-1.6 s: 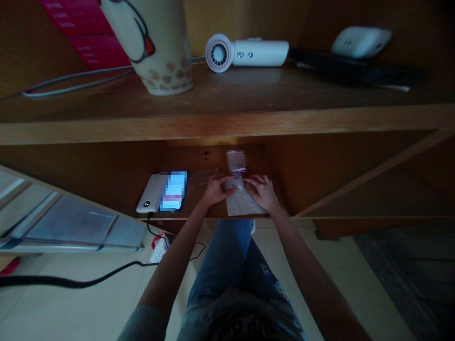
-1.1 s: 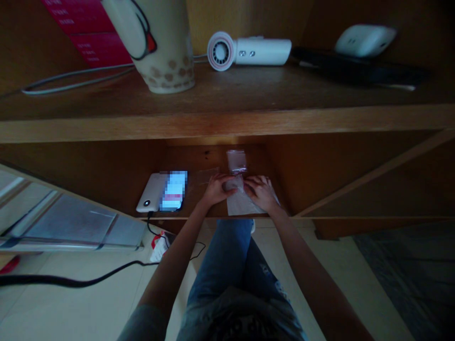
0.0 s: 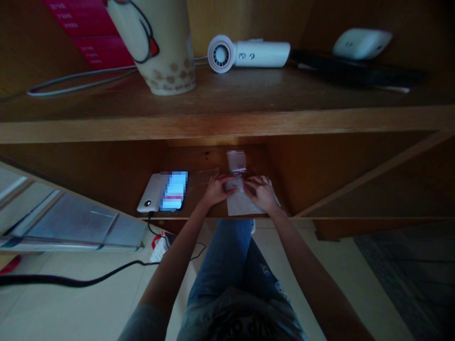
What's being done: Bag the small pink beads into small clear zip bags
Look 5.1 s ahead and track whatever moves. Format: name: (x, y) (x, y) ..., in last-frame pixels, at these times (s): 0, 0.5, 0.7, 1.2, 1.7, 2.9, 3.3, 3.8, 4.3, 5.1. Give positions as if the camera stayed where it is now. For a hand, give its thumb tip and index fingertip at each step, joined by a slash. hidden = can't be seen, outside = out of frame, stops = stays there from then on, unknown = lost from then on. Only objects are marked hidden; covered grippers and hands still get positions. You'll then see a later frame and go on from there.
small clear zip bag: (233, 184) (234, 184) (235, 184) (222, 172) (239, 177) (245, 182) (245, 181) (246, 182) stops
left hand: (237, 190)/(236, 179) (238, 191)/(238, 180) (238, 191)/(238, 180) (228, 178)/(220, 164) (243, 185)/(236, 170) (244, 171)/(244, 176) (244, 171)/(245, 176) (249, 175)/(249, 177) (254, 177)/(252, 180) (251, 174)/(251, 181)
right hand: (246, 188)/(242, 184) (249, 186)/(247, 183) (247, 187)/(246, 184) (250, 184)/(248, 181) (249, 185)/(248, 186) (254, 181)/(253, 188) stops

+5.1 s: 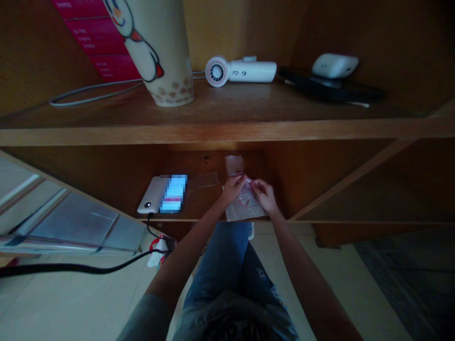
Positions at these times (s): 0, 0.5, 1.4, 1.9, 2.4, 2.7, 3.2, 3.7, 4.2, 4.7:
small clear zip bag: (245, 188) (244, 182) (233, 164) stops
small clear zip bag: (207, 180) (207, 180) (207, 180) (212, 180) (214, 179) (217, 180) (231, 189) stops
left hand: (247, 177)/(247, 185) (244, 181)/(242, 177) (233, 165)/(229, 154) (220, 174)/(216, 168) (220, 187)/(218, 171) (223, 190)/(221, 172) (236, 198)/(236, 182) (241, 199)/(238, 183) stops
right hand: (252, 184)/(250, 188) (255, 181)/(253, 180) (254, 180)/(253, 182) (251, 183)/(250, 184) (250, 186)/(247, 186) (250, 186)/(247, 186) (249, 187)/(245, 186) (247, 188)/(242, 187) stops

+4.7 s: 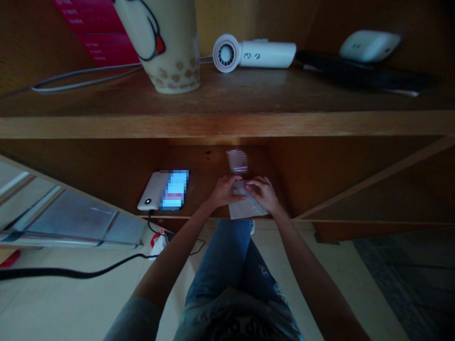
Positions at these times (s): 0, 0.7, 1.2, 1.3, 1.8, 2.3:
left hand: (246, 198)/(242, 179) (244, 195)/(240, 178) (245, 196)/(242, 179) (245, 197)/(242, 179) (242, 189)/(237, 174) (244, 194)/(241, 177)

